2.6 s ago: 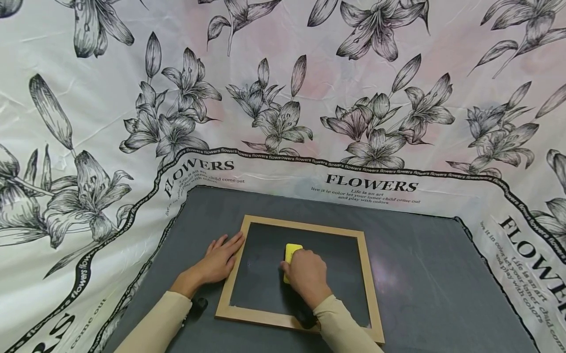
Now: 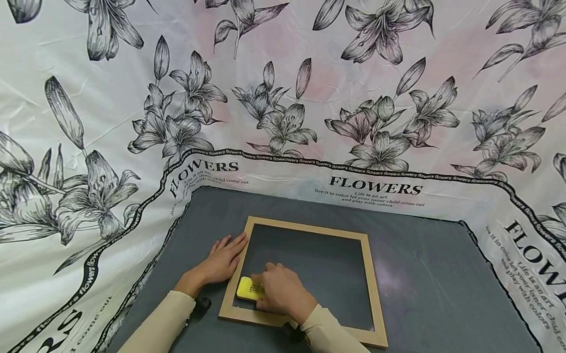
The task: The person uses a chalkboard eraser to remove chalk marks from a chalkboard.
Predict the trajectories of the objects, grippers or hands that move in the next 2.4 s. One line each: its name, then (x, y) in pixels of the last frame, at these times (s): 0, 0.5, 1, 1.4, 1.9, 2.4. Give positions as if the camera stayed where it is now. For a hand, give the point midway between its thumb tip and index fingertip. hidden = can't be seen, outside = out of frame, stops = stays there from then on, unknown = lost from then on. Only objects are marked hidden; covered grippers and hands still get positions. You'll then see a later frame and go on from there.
yellow chalkboard eraser: (253, 290) (261, 281) (319, 233) (384, 232) (398, 262) (390, 273)
right hand: (257, 290) (266, 280) (321, 228) (387, 227) (404, 254) (395, 268)

